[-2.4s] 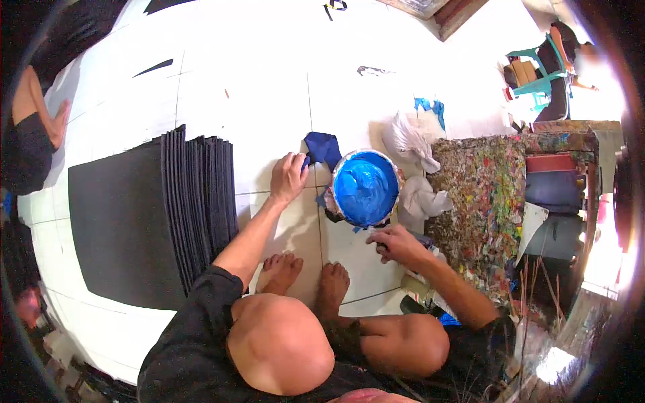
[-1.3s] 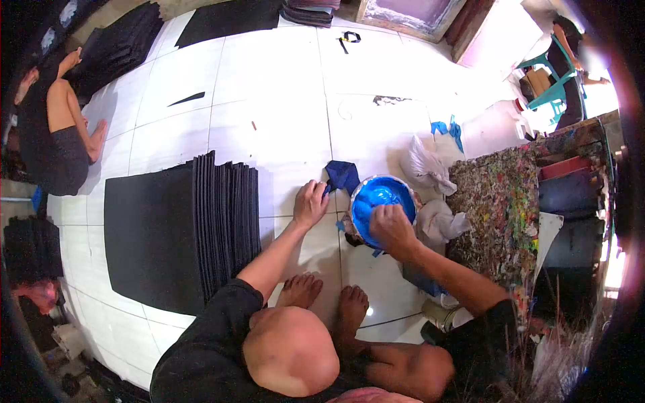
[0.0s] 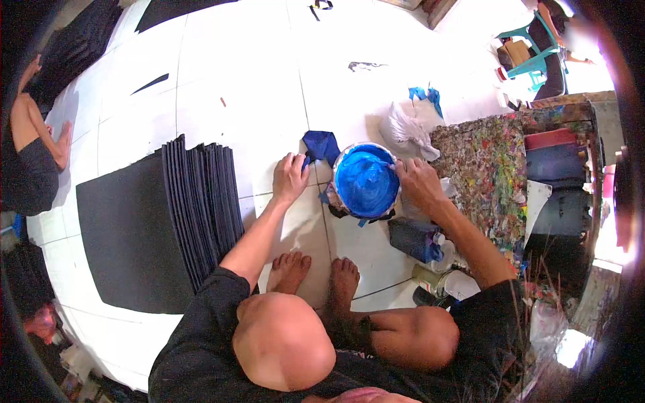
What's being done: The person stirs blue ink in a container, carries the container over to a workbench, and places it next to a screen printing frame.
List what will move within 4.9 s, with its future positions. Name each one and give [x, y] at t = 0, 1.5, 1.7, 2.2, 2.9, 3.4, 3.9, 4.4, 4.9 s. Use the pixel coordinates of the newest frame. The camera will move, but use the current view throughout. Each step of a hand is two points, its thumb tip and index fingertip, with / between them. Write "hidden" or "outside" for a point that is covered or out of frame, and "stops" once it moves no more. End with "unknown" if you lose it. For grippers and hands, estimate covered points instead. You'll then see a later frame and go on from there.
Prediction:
ink-covered stirring stick: [390, 166] [371, 191] [381, 178] [388, 167] [376, 165] [394, 207] [360, 196] [399, 199] hidden
left hand: [307, 166]/[303, 158] [307, 167]/[304, 158] [307, 167]/[304, 158] [309, 167]/[305, 159] [307, 167]/[303, 159] [308, 166]/[305, 158] [309, 168]/[305, 158] [314, 168]/[311, 160] [332, 185]/[330, 171]
right hand: [401, 183]/[398, 170] [383, 207]/[386, 201] [386, 201]/[389, 193] [392, 176]/[394, 179] [386, 176]/[386, 168] [396, 215]/[391, 208] [369, 195]/[359, 200] [401, 215]/[401, 206] [363, 199]/[357, 199]

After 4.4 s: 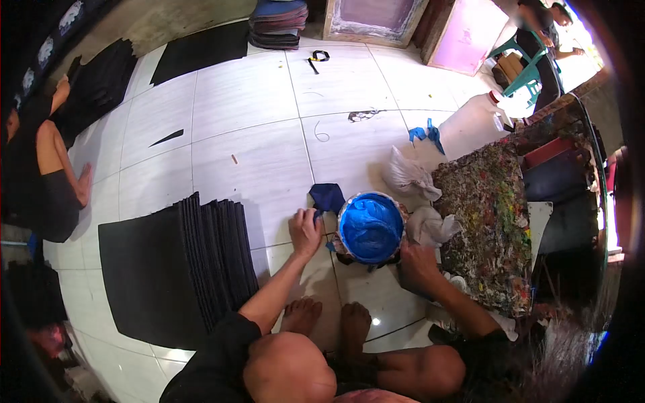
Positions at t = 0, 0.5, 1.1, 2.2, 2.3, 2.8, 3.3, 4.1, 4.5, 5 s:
ink-covered stirring stick: [401, 243] hidden hidden hidden hidden [373, 256] [384, 233] [398, 228] [376, 210] [379, 213]
small dark blue wiping rag: [316, 216] hidden hidden [313, 198] [329, 194] [293, 203] [319, 236] stops
left hand: [320, 219]/[317, 212] [339, 235]/[336, 221] [332, 200]/[332, 191] [307, 174]/[323, 155] [331, 180]/[333, 159] [303, 197]/[303, 202] [324, 231]/[318, 232] [326, 239]/[325, 229] stops
right hand: [405, 258]/[404, 249] [366, 246]/[361, 246] [385, 244]/[390, 226] [356, 220]/[351, 193] [345, 216]/[342, 188] [378, 259]/[382, 255] [390, 232]/[396, 236] [406, 236]/[404, 227] [389, 217]/[384, 207] [393, 219]/[388, 209]

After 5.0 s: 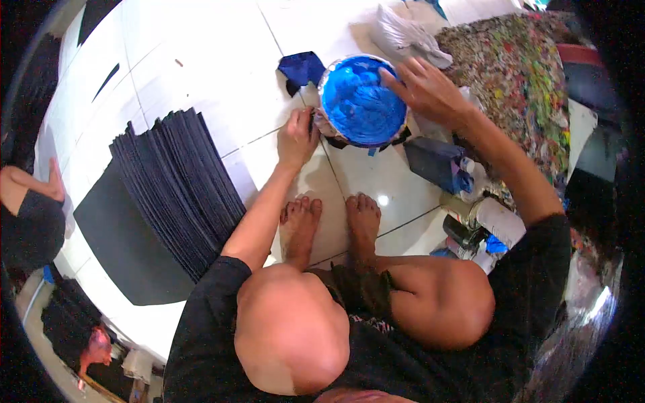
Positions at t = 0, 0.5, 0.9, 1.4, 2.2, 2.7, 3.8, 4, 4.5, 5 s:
ink-covered stirring stick: [382, 83] [400, 79] [384, 117] [376, 101] [389, 96] [409, 95] [416, 85] [405, 105] [408, 114] [391, 137]
left hand: [316, 124]/[312, 109] [314, 125]/[311, 109] [314, 123]/[311, 109] [315, 122]/[311, 109] [315, 117]/[309, 108] [316, 118]/[311, 109] [313, 117]/[307, 109] [315, 116]/[309, 108] [313, 116]/[308, 108] [328, 131]/[319, 108]
right hand: [403, 89]/[394, 76] [409, 95]/[405, 88] [388, 111]/[395, 117] [385, 122]/[389, 122] [404, 133]/[405, 118] [412, 119]/[413, 107] [440, 109]/[431, 97] [426, 120]/[416, 105] [429, 128]/[426, 115] [399, 142]/[399, 145]

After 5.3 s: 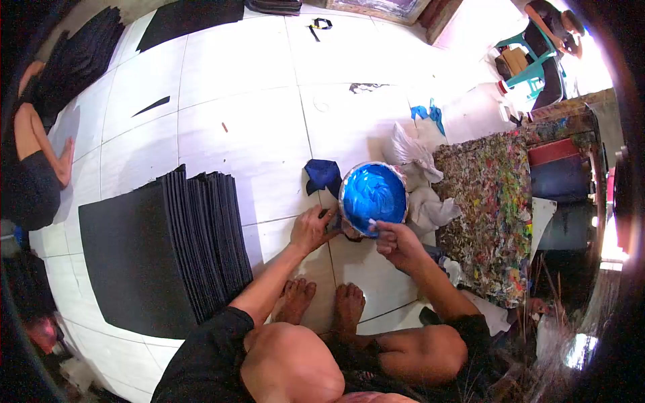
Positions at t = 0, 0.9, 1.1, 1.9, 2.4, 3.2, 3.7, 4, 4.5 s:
ink-covered stirring stick: [371, 223] [383, 197] [396, 206] [383, 213] [401, 229] [380, 237] [395, 205] [404, 177] [375, 236]
right hand: [380, 221]/[374, 229] [389, 219]/[393, 222] [394, 211]/[397, 213] [393, 216]/[385, 206] [410, 240]/[408, 230] [386, 239]/[385, 246] [402, 212]/[399, 201] [418, 193]/[415, 181] [382, 238]/[377, 245]

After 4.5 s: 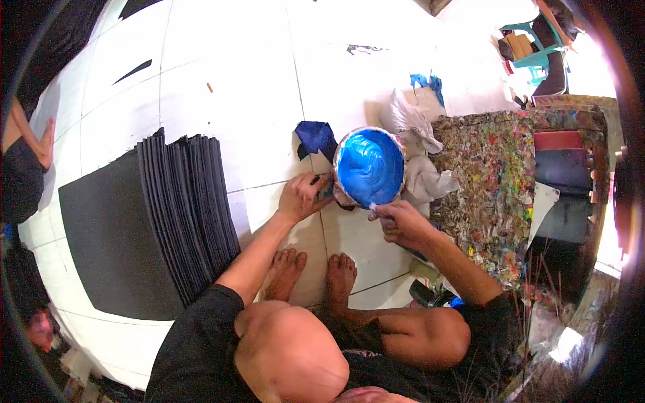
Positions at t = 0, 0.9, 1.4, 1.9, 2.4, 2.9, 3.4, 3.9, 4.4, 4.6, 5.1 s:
ink-covered stirring stick: [373, 207] [404, 169] [365, 151] [395, 139] [376, 206] [400, 167] [382, 212] [388, 183] [395, 175] [375, 186] [389, 195]
small dark blue wiping rag: [315, 180] [315, 180] [315, 179] [315, 179] [314, 180] [316, 180] [314, 180] [315, 180] [315, 180] [313, 180] [358, 142]
left hand: [331, 197]/[328, 178] [330, 195]/[329, 176] [329, 194]/[330, 173] [330, 194]/[331, 175] [328, 194]/[330, 172] [327, 196]/[330, 173] [326, 196]/[328, 174] [326, 195]/[330, 170] [330, 196]/[333, 170] [327, 194]/[330, 168] [350, 126]/[347, 106]
right hand: [381, 209]/[374, 216] [409, 172]/[413, 175] [378, 166]/[380, 162] [407, 154]/[402, 140] [385, 202]/[381, 205] [400, 172]/[402, 178] [387, 211]/[381, 220] [392, 195]/[391, 197] [394, 186]/[398, 185] [389, 195]/[387, 190] [374, 160]/[382, 135]

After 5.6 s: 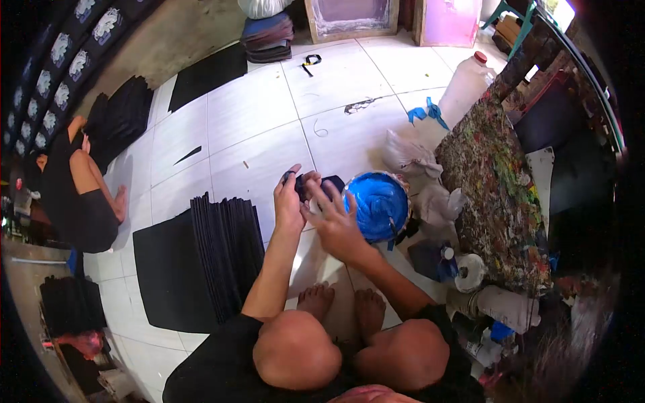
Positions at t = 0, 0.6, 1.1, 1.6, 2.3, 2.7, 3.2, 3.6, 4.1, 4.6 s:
small dark blue wiping rag: [299, 185] [290, 171] [355, 183] [377, 220] [375, 225] [374, 229] [328, 176] [320, 177] [373, 221] [479, 220]
left hand: [298, 173]/[304, 165] [294, 170]/[305, 165] [352, 196]/[343, 173] [369, 230]/[378, 201] [359, 198]/[347, 204] [372, 235]/[364, 235] [330, 168]/[326, 159] [314, 169]/[321, 172] [375, 197]/[378, 186] [329, 202]/[324, 194]
right hand: [322, 219]/[313, 200] [319, 228]/[306, 209] [332, 208]/[331, 177] [346, 186]/[346, 165] [335, 200]/[340, 179] [351, 189]/[346, 168] [348, 197]/[338, 175] [331, 206]/[326, 183] [376, 210]/[365, 201] [477, 214]/[485, 209]

